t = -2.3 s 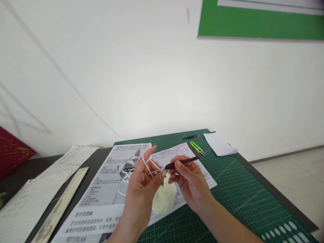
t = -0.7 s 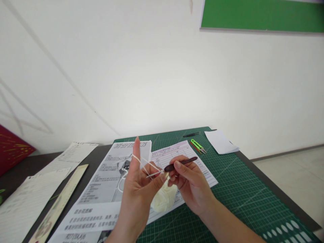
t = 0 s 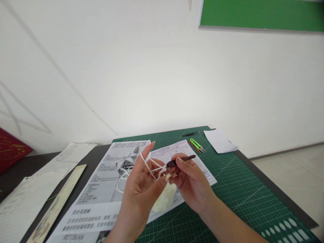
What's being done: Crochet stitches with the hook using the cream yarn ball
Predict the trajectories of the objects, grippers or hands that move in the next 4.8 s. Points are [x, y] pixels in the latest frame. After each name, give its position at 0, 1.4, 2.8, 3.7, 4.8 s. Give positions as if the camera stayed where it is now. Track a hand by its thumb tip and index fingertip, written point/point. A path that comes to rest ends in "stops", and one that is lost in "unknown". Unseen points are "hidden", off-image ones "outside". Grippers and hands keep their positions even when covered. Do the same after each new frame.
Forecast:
dark-handled crochet hook: [179, 161] [179, 162] [180, 162] [180, 162] [186, 166]
cream yarn strand with crochet stitches: [165, 171] [165, 170] [165, 171] [164, 171] [158, 169]
left hand: [167, 172]/[153, 145] [164, 170]/[154, 149] [165, 170]/[148, 144] [165, 171]/[151, 145] [161, 166]/[132, 144]
right hand: [177, 159]/[174, 159] [177, 161]/[175, 160] [177, 162]/[174, 160] [177, 162]/[175, 160] [175, 167]/[175, 163]

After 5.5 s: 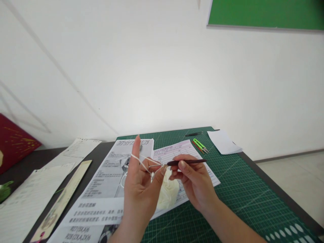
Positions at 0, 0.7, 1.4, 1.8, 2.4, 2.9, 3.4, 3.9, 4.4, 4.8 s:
dark-handled crochet hook: [184, 162] [189, 174] [188, 157] [192, 156] [198, 157] [207, 167] [207, 191] [202, 194] [194, 180] [188, 186]
cream yarn strand with crochet stitches: [164, 167] [165, 169] [171, 171] [170, 177] [170, 179] [169, 177] [165, 172] [161, 168] [162, 168] [158, 167]
left hand: [166, 165]/[137, 139] [166, 166]/[144, 142] [171, 170]/[147, 144] [174, 174]/[154, 146] [175, 175]/[156, 147] [174, 173]/[154, 146] [167, 168]/[148, 145] [165, 165]/[145, 145] [164, 166]/[142, 144] [161, 166]/[141, 145]
right hand: [179, 162]/[176, 159] [176, 173]/[174, 169] [187, 154]/[182, 159] [191, 154]/[187, 161] [196, 157]/[190, 164] [197, 170]/[189, 174] [190, 188]/[179, 184] [186, 189]/[176, 184] [182, 180]/[175, 174] [179, 187]/[169, 181]

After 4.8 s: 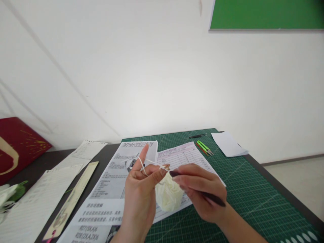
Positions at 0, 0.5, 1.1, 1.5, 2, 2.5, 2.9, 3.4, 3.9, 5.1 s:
dark-handled crochet hook: [195, 187] [194, 182] [200, 174] [204, 175] [207, 184] [207, 185] [196, 162] [191, 162] [192, 167] [200, 169]
cream yarn strand with crochet stitches: [165, 168] [163, 169] [163, 170] [163, 170] [161, 169] [162, 169] [167, 169] [173, 167] [172, 170] [175, 167]
left hand: [167, 167]/[147, 147] [164, 168]/[136, 145] [165, 170]/[135, 147] [166, 169]/[134, 147] [163, 169]/[130, 148] [165, 168]/[138, 145] [169, 166]/[150, 143] [175, 170]/[158, 145] [173, 167]/[158, 144] [172, 166]/[168, 146]
right hand: [185, 188]/[176, 182] [184, 185]/[178, 180] [195, 176]/[189, 171] [196, 177]/[191, 171] [195, 185]/[189, 175] [195, 185]/[188, 177] [194, 158]/[189, 160] [190, 158]/[184, 160] [184, 167]/[182, 162] [181, 172]/[185, 165]

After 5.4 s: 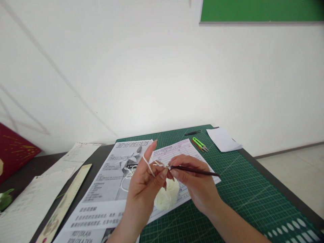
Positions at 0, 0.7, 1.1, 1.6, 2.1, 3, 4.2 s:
dark-handled crochet hook: [191, 170] [194, 168] [196, 170] [199, 163] [198, 168] [197, 167] [202, 172]
cream yarn strand with crochet stitches: [167, 167] [170, 170] [172, 170] [176, 167] [176, 175] [178, 175] [173, 169]
left hand: [166, 169]/[155, 143] [169, 173]/[154, 144] [164, 175]/[135, 144] [137, 155]/[147, 156] unknown
right hand: [173, 174]/[176, 166] [173, 171]/[179, 165] [172, 173]/[179, 167] [178, 169]/[184, 162] [177, 178]/[182, 171] [178, 177]/[183, 169] [179, 172]/[184, 169]

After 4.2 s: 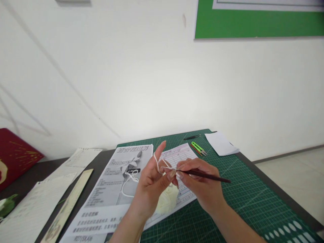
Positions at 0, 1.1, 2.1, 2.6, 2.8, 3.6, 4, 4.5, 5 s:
dark-handled crochet hook: [198, 174] [184, 165] [182, 165] [181, 164] [181, 165] [182, 166] [189, 166] [193, 169] [200, 174]
cream yarn strand with crochet stitches: [172, 171] [160, 171] [157, 169] [158, 168] [156, 169] [158, 184] [158, 187] stops
left hand: [174, 170]/[164, 143] [163, 172]/[160, 145] [163, 169]/[162, 154] [160, 168]/[158, 153] [158, 171]/[158, 152] [153, 185]/[163, 154] [152, 187]/[164, 153] stops
right hand: [178, 175]/[182, 172] [182, 165]/[180, 162] [177, 166]/[177, 164] [178, 164]/[178, 164] [179, 165]/[178, 164] [184, 163]/[180, 165] [190, 165]/[187, 167] [193, 169]/[190, 171] [197, 176]/[191, 178]

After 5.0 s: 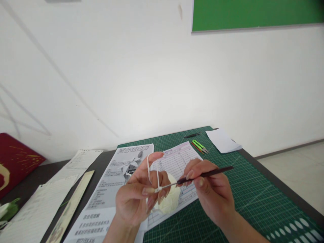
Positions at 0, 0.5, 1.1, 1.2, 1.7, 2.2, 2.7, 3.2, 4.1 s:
dark-handled crochet hook: [200, 175] [209, 202] [201, 199] [199, 194] [175, 193] [175, 189] [209, 190] [197, 162] [191, 163]
cream yarn strand with crochet stitches: [157, 190] [159, 187] [158, 185] [159, 186] [163, 178] [163, 175] [160, 174] [163, 179] [163, 171]
left hand: [150, 191]/[162, 155] [153, 189]/[160, 153] [155, 190]/[153, 149] [153, 189]/[152, 149] [159, 181]/[155, 147] [159, 173]/[147, 147] [160, 171]/[153, 146] [164, 176]/[159, 148] [165, 172]/[161, 154]
right hand: [198, 178]/[192, 180] [191, 204]/[186, 200] [187, 199]/[184, 193] [185, 197]/[180, 190] [183, 212]/[173, 206] [186, 207]/[174, 199] [193, 189]/[186, 182] [195, 161]/[190, 163] [187, 160]/[183, 161]

